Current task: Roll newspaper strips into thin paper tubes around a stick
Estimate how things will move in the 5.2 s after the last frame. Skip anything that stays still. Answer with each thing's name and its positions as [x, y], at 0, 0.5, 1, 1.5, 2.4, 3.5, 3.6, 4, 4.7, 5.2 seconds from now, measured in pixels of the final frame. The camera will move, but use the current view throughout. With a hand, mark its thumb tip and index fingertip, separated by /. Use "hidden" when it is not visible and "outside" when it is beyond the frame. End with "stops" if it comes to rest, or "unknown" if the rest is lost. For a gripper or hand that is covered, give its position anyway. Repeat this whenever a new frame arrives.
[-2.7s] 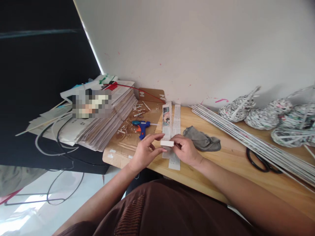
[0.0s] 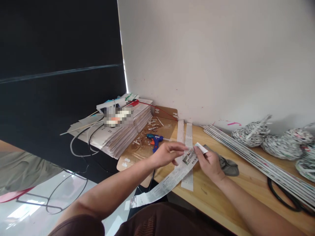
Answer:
long newspaper strip with a photo: [165, 187] [169, 176] [171, 173] [171, 175] [169, 169] [173, 170] [173, 169] [172, 166] [172, 167] [169, 170]
left hand: [185, 153]/[187, 152] [205, 150]/[202, 147] [207, 143]/[204, 144] [202, 140]/[201, 143] [196, 132]/[195, 134] [200, 136]/[199, 140] [199, 136]/[199, 139] [194, 130]/[193, 133] [200, 138]/[200, 140] [201, 140]/[200, 143]
right hand: [194, 150]/[195, 156] [199, 143]/[201, 148] [206, 156]/[204, 151] [205, 149]/[206, 151] [203, 134]/[201, 137] [192, 152]/[190, 149] [195, 148]/[192, 145] [196, 143]/[193, 143] [201, 138]/[196, 141] [201, 138]/[197, 142]

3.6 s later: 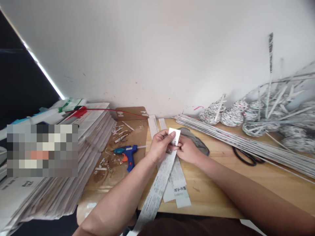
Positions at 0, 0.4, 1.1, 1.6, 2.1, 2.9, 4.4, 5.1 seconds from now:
long newspaper strip with a photo: [159, 185] [157, 182] [157, 184] [154, 188] [153, 193] [156, 185] stops
gray cloth: [194, 140] [194, 140] [194, 140] [194, 140] [194, 140] [194, 140] [194, 140] [185, 135]
left hand: [176, 133]/[176, 135] [169, 128]/[168, 131] [177, 135]/[177, 136] [179, 136]/[178, 138] [178, 138]/[178, 139] [178, 136]/[179, 138] [181, 140]/[179, 143] [180, 137]/[177, 141]
right hand: [175, 146]/[171, 143] [175, 140]/[171, 141] [178, 134]/[174, 138] [178, 134]/[175, 138] [179, 133]/[180, 138] [179, 135]/[177, 139] [178, 135]/[177, 138] [186, 132]/[188, 135]

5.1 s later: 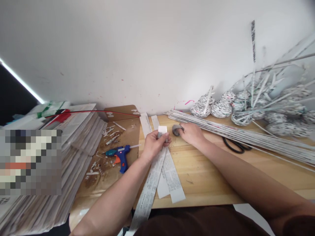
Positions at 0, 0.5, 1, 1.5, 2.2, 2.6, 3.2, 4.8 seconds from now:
left hand: [171, 133]/[169, 137] [171, 133]/[169, 136] [173, 135]/[171, 137] [173, 137]/[173, 138] [172, 139]/[172, 139] [172, 137]/[172, 139] [172, 138]/[172, 139] [172, 135]/[173, 138]
right hand: [178, 127]/[181, 130] [176, 131]/[173, 124] [169, 133]/[168, 136] [170, 131]/[170, 137] [169, 131]/[170, 134] unknown

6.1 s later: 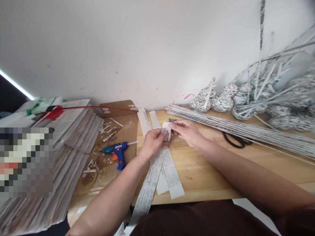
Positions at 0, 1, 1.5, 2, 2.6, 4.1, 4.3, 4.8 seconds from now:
left hand: [170, 131]/[170, 136] [171, 133]/[170, 137] [170, 133]/[170, 136] [172, 136]/[169, 140] [170, 133]/[169, 139] [173, 135]/[172, 141] [174, 135]/[173, 141] [175, 135]/[174, 140]
right hand: [169, 125]/[170, 128] [169, 125]/[171, 129] [169, 124]/[169, 127] [169, 124]/[172, 128] [165, 130]/[166, 131] [167, 128]/[170, 132] [168, 126]/[170, 130] [167, 130]/[170, 133]

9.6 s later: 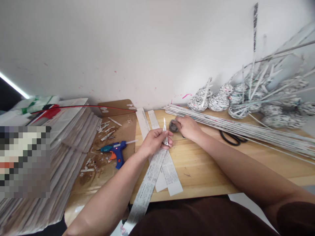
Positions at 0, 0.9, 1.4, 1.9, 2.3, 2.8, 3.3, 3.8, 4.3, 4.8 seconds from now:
left hand: [171, 131]/[173, 136] [175, 137]/[177, 140] [176, 137]/[177, 141] [176, 138]/[176, 142] [177, 138]/[176, 144] [175, 136]/[177, 138] [172, 133]/[172, 132] [171, 133]/[168, 136] [171, 132]/[167, 137] [169, 130]/[166, 136]
right hand: [173, 121]/[175, 125] [169, 123]/[171, 129] [169, 120]/[168, 125] [168, 122]/[166, 125] [168, 123]/[175, 128] [170, 124]/[165, 128] [167, 126]/[162, 128] [166, 127]/[167, 129] [166, 127]/[169, 129] [169, 123]/[169, 127]

